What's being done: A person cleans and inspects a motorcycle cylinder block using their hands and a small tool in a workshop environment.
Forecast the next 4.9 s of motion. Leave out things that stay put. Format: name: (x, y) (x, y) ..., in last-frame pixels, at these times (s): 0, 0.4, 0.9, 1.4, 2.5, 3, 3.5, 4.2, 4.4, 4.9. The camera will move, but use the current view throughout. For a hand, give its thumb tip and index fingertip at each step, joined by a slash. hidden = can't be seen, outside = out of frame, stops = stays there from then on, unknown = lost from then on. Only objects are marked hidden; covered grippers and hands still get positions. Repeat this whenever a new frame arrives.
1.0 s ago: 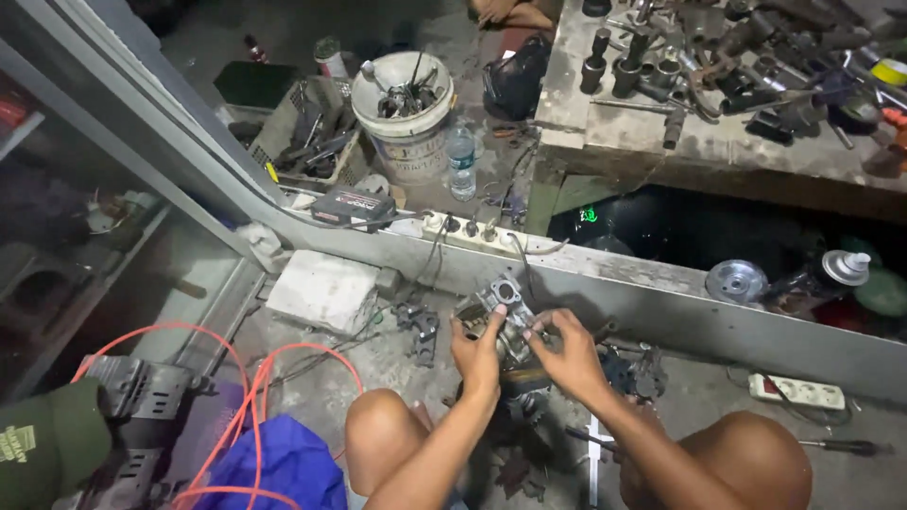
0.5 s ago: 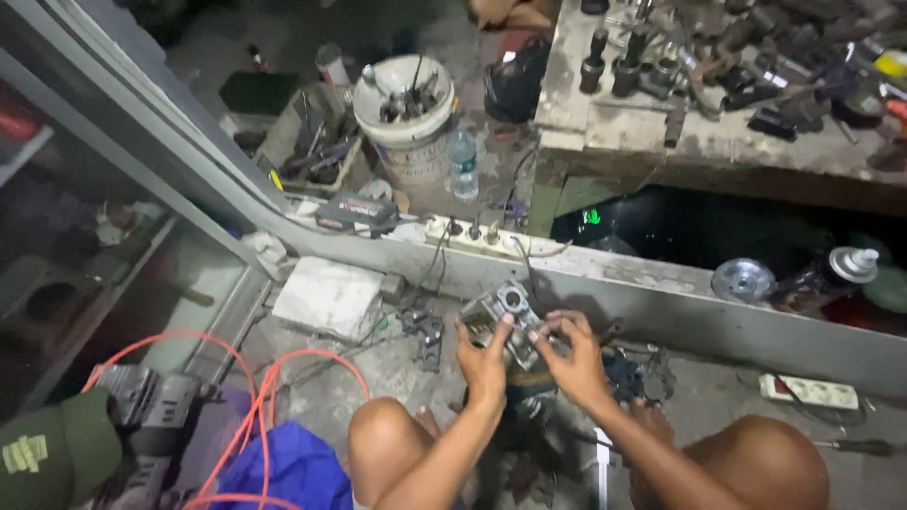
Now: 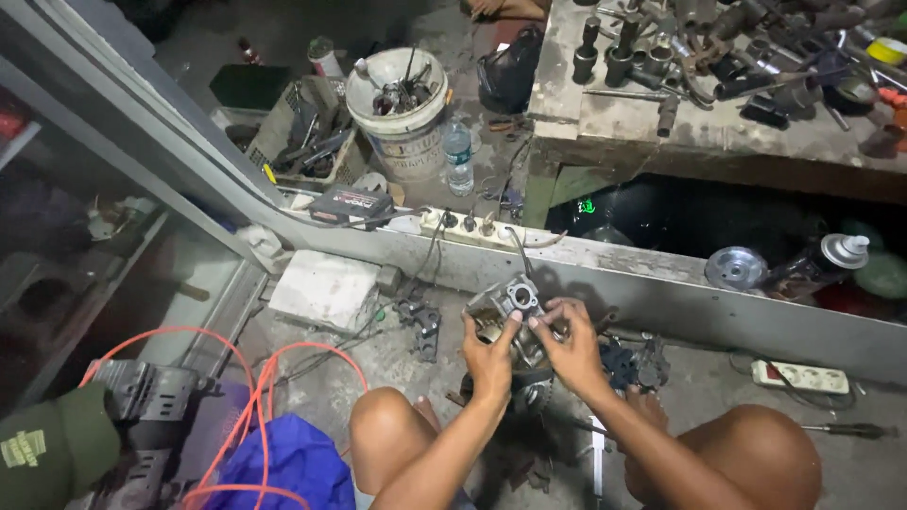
left hand: (524, 310)/(466, 310) (513, 313)/(458, 309) (511, 295)/(458, 299) (529, 304)/(467, 304) (529, 313)/(469, 313) (518, 321)/(461, 310) (508, 324)/(460, 315) (523, 312)/(466, 313) (533, 319)/(471, 313) (531, 319)/(470, 308)

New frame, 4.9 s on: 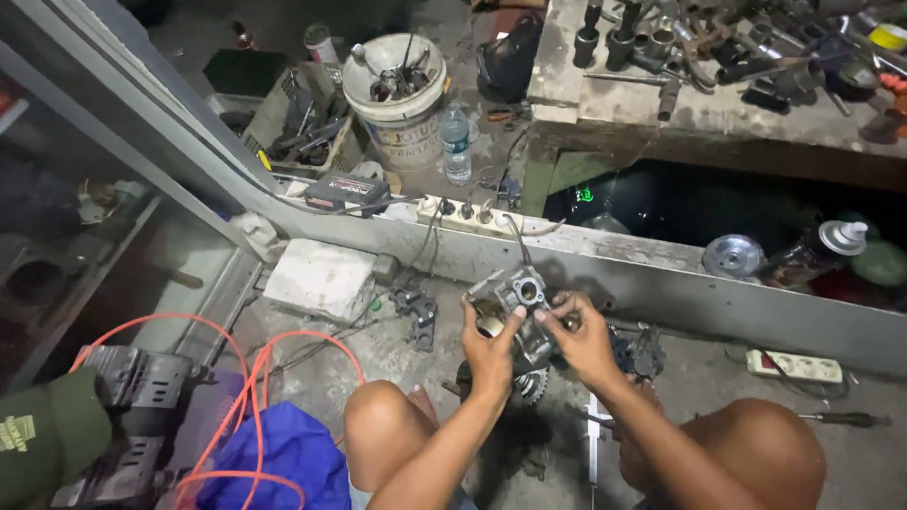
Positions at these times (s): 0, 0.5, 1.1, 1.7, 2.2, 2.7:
left hand: (528, 304)/(467, 294) (516, 301)/(463, 298) (528, 306)/(468, 296) (522, 302)/(468, 297) (511, 307)/(463, 304) (501, 305)/(475, 292)

